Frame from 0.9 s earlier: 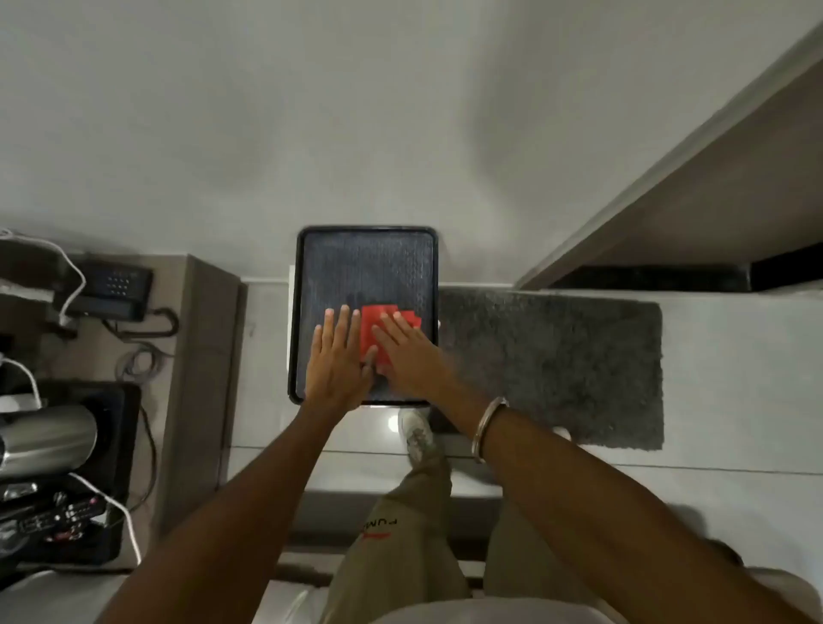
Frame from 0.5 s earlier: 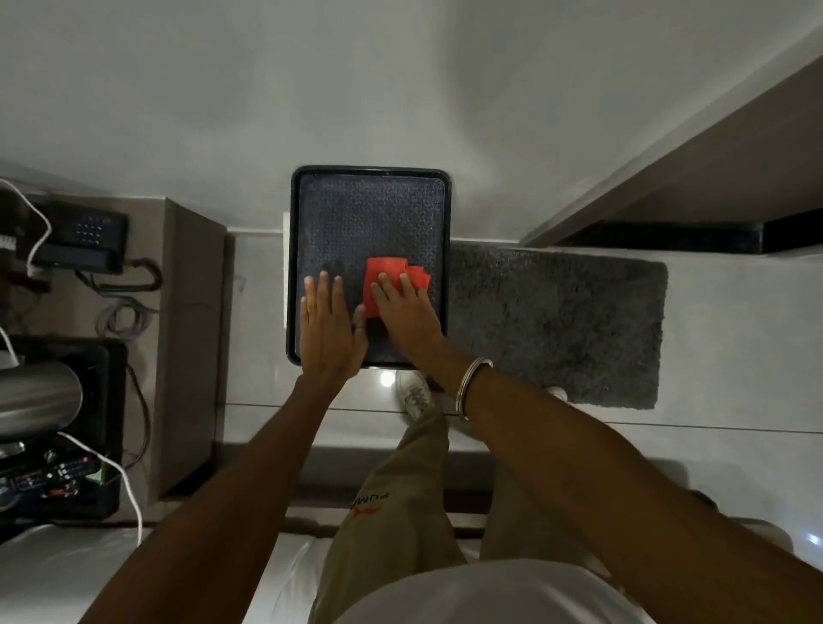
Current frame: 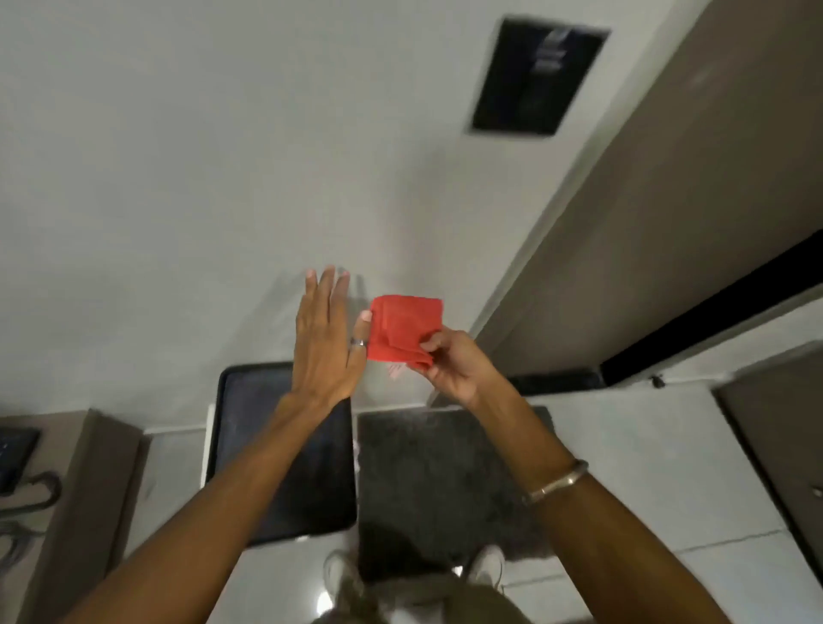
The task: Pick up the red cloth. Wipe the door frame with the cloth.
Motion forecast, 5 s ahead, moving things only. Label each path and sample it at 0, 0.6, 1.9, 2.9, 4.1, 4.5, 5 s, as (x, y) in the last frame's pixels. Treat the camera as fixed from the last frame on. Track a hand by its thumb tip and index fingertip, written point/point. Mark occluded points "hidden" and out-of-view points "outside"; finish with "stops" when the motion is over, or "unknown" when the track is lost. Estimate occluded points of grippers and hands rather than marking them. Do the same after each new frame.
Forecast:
red cloth: (405, 329) (658, 111) outside hidden hidden hidden hidden
left hand: (369, 307)/(349, 268) (633, 29)/outside unknown
right hand: (435, 349)/(417, 321) (623, 176)/(649, 118) outside unknown

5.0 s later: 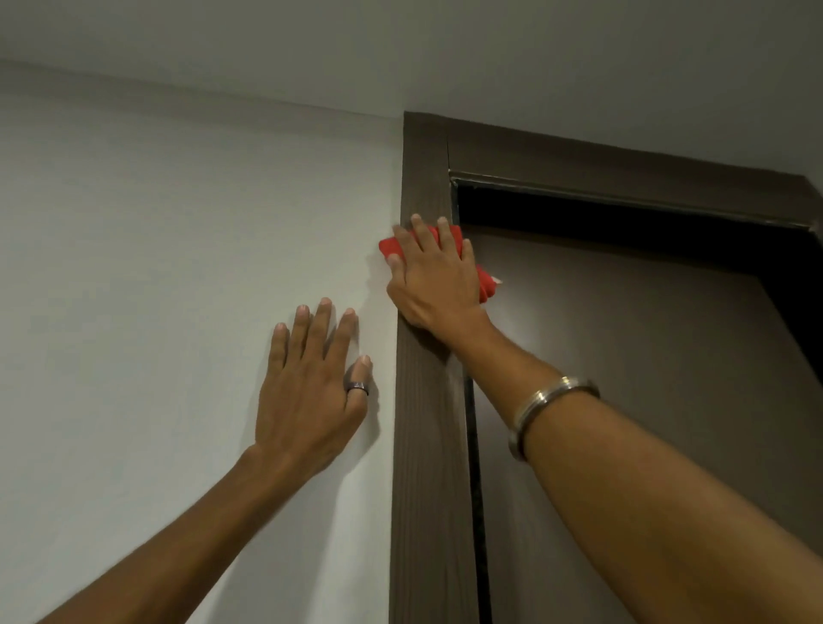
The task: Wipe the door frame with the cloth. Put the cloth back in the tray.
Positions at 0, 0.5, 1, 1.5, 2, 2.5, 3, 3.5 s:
red cloth: (438, 261) (438, 221) (444, 400) outside outside hidden hidden hidden
left hand: (363, 360)/(344, 306) (359, 372)/(342, 317) (351, 578)/(332, 489) outside outside unknown
right hand: (393, 253)/(402, 218) (398, 217)/(411, 189) (386, 419)/(412, 362) outside outside unknown

